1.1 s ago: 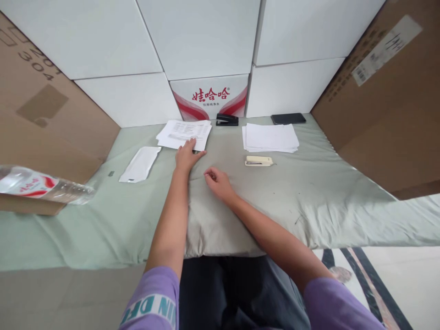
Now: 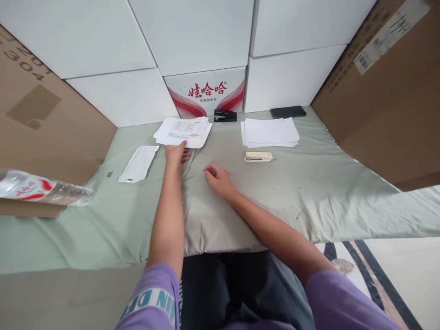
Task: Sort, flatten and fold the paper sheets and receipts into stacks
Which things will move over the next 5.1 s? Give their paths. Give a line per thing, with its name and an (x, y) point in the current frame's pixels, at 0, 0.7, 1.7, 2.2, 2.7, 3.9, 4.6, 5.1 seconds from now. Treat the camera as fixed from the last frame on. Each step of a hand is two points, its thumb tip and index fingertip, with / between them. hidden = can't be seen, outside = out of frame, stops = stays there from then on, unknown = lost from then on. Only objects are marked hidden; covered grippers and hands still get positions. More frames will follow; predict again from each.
small printed receipt: hidden (205, 131) (222, 153) (221, 154) (222, 154) (218, 152) (211, 154) (216, 158)
wide printed paper sheet: hidden (178, 130) (178, 130) (189, 131) (187, 134) (220, 151) (193, 151) hidden
right hand: (205, 172)/(204, 173) (213, 157)/(214, 155) (223, 158)/(221, 158) (222, 158)/(220, 159) (222, 159)/(222, 158) (235, 151)/(228, 147) (233, 145)/(225, 143) (234, 143)/(231, 147)

